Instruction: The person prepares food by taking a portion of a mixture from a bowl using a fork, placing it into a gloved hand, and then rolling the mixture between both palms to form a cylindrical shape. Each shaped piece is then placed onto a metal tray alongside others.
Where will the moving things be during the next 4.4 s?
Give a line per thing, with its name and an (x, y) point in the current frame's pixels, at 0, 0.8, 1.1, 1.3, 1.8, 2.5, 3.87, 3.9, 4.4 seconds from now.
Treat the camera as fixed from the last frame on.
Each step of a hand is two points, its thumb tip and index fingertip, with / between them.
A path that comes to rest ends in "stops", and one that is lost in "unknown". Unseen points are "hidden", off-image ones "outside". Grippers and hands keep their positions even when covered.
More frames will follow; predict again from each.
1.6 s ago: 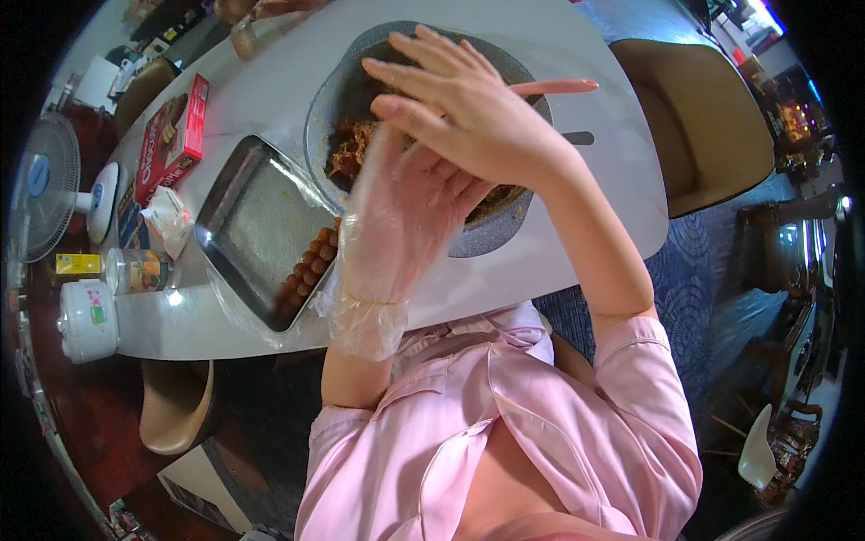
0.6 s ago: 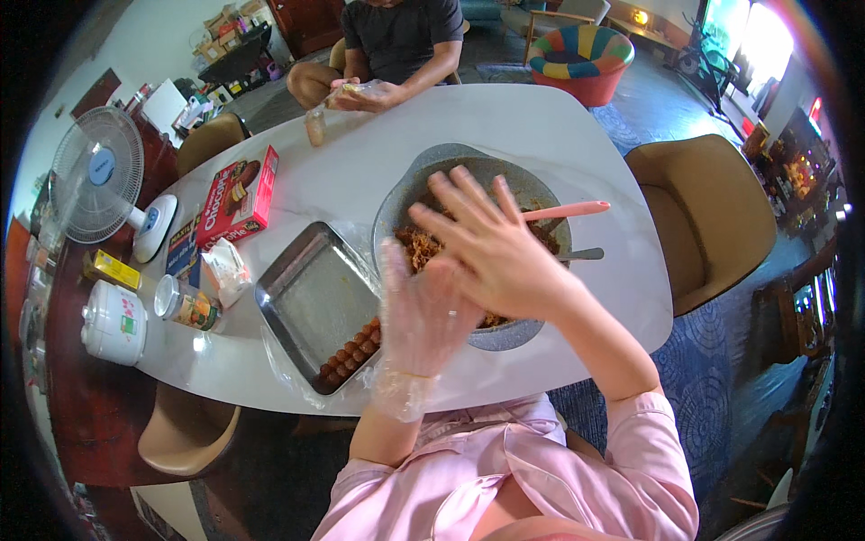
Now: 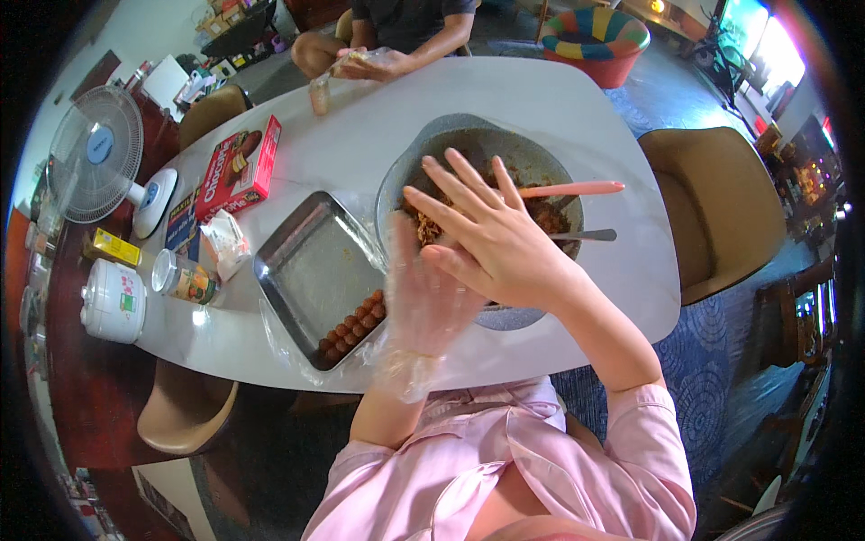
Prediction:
portion of orange-brown mixture: hidden hidden hidden hidden hidden (475, 229) (394, 231) (394, 231) (422, 230)
left hand: (383, 227)/(466, 198) (375, 222)/(459, 208) (375, 229)/(463, 207) (397, 224)/(478, 208) (393, 231)/(483, 215) (382, 226)/(472, 207) (372, 233)/(390, 214) (372, 233)/(390, 214) (387, 230)/(412, 214)
right hand: (430, 256)/(416, 193) (455, 223)/(452, 166) (441, 230)/(440, 169) (445, 203)/(447, 144) (416, 249)/(401, 189) (490, 236)/(475, 214) (495, 286)/(494, 279) (493, 289)/(492, 281) (502, 236)/(498, 226)

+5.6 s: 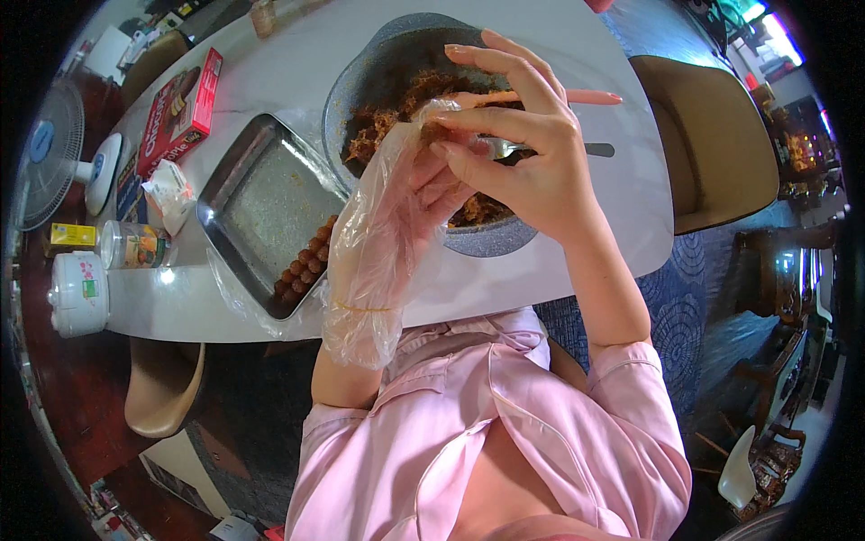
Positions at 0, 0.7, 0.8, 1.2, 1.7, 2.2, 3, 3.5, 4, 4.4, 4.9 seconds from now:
portion of orange-brown mixture: (434, 133) hidden hidden hidden hidden hidden (309, 206) hidden hidden hidden hidden
left hand: (394, 145)/(437, 119) (355, 127)/(476, 110) (340, 117)/(462, 96) (386, 130)/(517, 117) (354, 131)/(477, 109) (341, 133)/(440, 110) (290, 190)/(309, 170) (292, 212)/(316, 173) (280, 209)/(304, 173) (310, 207)/(324, 170) (293, 209)/(329, 179)
right hand: (448, 158)/(437, 119) (428, 86)/(432, 23) (404, 151)/(392, 73) (395, 115)/(384, 45) (391, 148)/(368, 76) (396, 143)/(399, 67) (550, 39)/(513, 41) (563, 39)/(520, 43) (584, 36)/(537, 40) stops

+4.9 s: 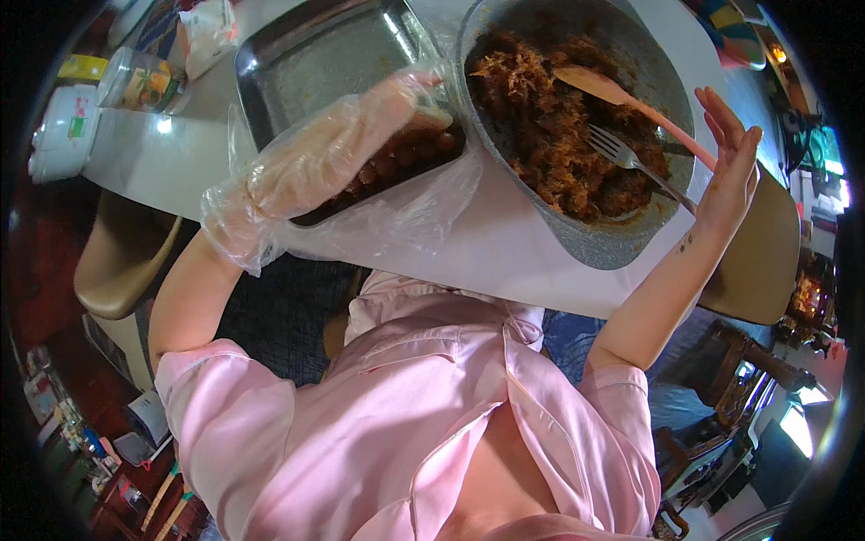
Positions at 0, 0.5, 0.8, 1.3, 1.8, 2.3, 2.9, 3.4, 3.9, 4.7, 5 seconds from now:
metal fork: (642, 168) (633, 160) (646, 167) (671, 185) (635, 173) (651, 150) (665, 174) (637, 164) (718, 229) stops
portion of orange-brown mixture: hidden hidden hidden hidden (558, 143) (582, 111) (573, 123) (590, 98) (611, 99) (566, 70) (558, 66)
left hand: (398, 98)/(438, 83) (448, 78)/(482, 46) (570, 115)/(577, 92) (558, 107)/(569, 91) (544, 106)/(564, 85) (578, 134)/(588, 79) (582, 135)/(582, 110) (589, 90)/(592, 79) (609, 100)/(601, 89) (539, 47)/(558, 62) (536, 50)/(547, 51)
right hand: (758, 133)/(707, 90) (633, 162)/(639, 154) (649, 176)/(650, 159) (679, 190)/(677, 174) (638, 177)/(633, 162) (651, 166)/(646, 146) (672, 192)/(664, 173) (638, 163)/(637, 156) (625, 134)/(640, 103) (568, 143)/(581, 140) (569, 158)/(576, 151)

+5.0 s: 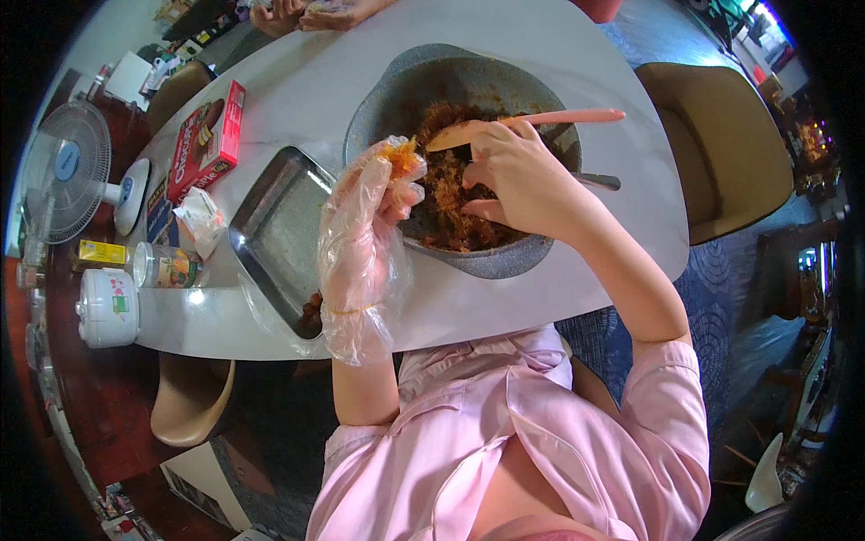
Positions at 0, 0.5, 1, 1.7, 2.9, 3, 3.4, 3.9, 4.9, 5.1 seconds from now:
portion of orange-brown mixture: (397, 158) (409, 153) (449, 136) hidden hidden hidden hidden hidden hidden hidden
left hand: (370, 164)/(391, 150) (372, 168)/(395, 157) (390, 158)/(427, 143) (430, 157)/(464, 143) (360, 172)/(483, 134) (347, 167)/(475, 129) (344, 172)/(468, 131) (350, 176)/(458, 137) (349, 183)/(470, 144) (343, 182)/(453, 146)
right hand: (472, 205)/(477, 195) (450, 173)/(448, 143) (458, 152)/(455, 126) (424, 137)/(415, 95) (406, 143)/(397, 84) (421, 130)/(415, 72) (416, 169)/(395, 108) (431, 149)/(415, 94) (400, 172)/(378, 108) (419, 157)/(405, 96)

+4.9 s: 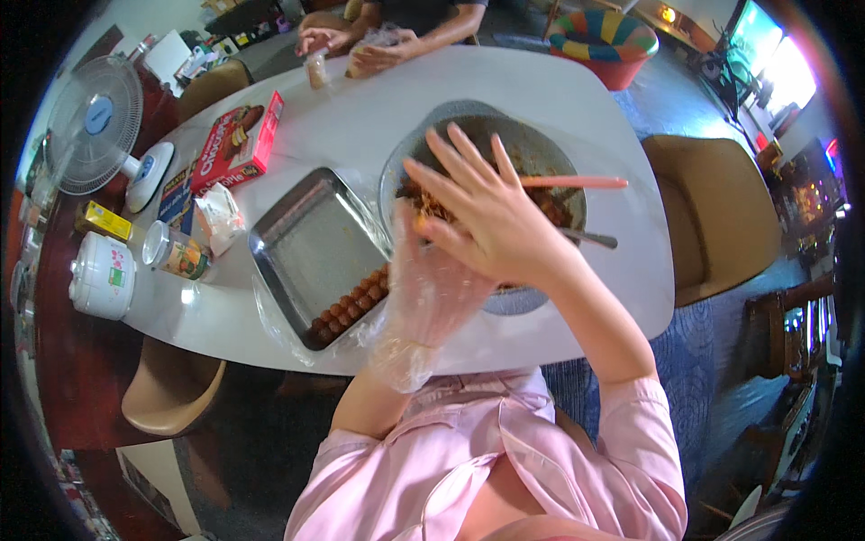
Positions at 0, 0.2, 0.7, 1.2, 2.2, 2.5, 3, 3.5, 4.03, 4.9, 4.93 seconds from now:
portion of orange-brown mixture: hidden hidden hidden hidden hidden hidden hidden (478, 222) (321, 231) hidden hidden
left hand: (391, 208)/(502, 194) (384, 207)/(485, 194) (395, 201)/(498, 185) (404, 207)/(501, 197) (385, 201)/(489, 191) (386, 203)/(493, 195) (402, 206)/(499, 204) (423, 197)/(486, 192) (301, 209)/(323, 200) (341, 255)/(347, 230) (333, 248)/(346, 229)
right hand: (436, 208)/(427, 148) (455, 198)/(451, 143) (454, 185)/(455, 131) (430, 207)/(421, 150) (447, 187)/(455, 132) (438, 203)/(438, 142) (437, 197)/(444, 139) (549, 121)/(522, 100) (551, 137)/(536, 125) (552, 141)/(539, 138) (551, 143)/(539, 140)

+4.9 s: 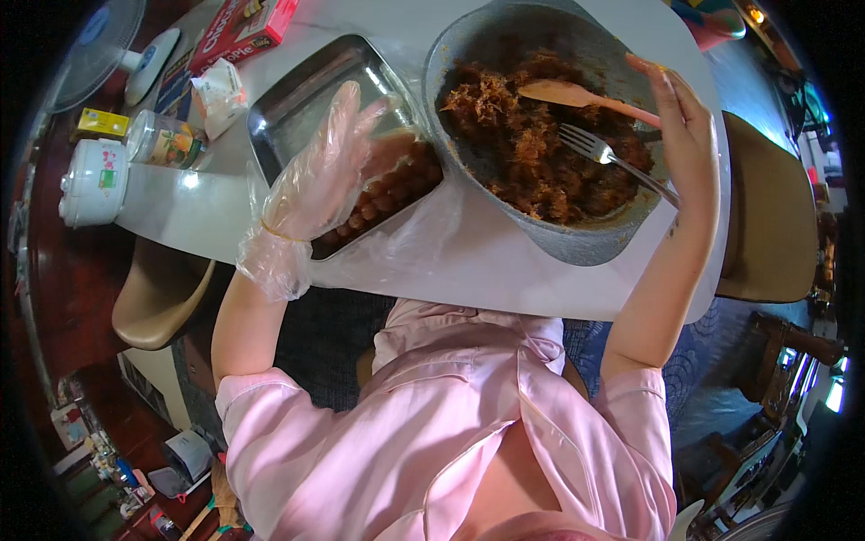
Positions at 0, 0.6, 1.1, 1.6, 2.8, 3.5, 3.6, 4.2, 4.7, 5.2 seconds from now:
metal fork: (619, 161) (613, 157) (597, 138) (582, 176) (605, 162) (623, 155) stops
portion of orange-brown mixture: hidden hidden hidden (503, 176) (533, 113) (539, 126) (540, 128) (529, 127) (494, 105) (496, 104)
left hand: (346, 135)/(365, 113) (271, 119)/(368, 74) (398, 148)/(484, 82) (401, 120)/(473, 78) (521, 111)/(525, 84) (527, 123)/(520, 97) (526, 129)/(530, 109) (510, 123)/(513, 98) (478, 103)/(494, 76) (485, 97)/(502, 85)
right hand: (653, 71)/(633, 61) (624, 158)/(626, 155) (612, 141)/(605, 139) (588, 177)/(582, 174) (606, 161)/(611, 157) (556, 149)/(558, 117) (560, 152)/(563, 129) (564, 145)/(569, 124) (576, 126)/(589, 124) (554, 147)/(567, 130)

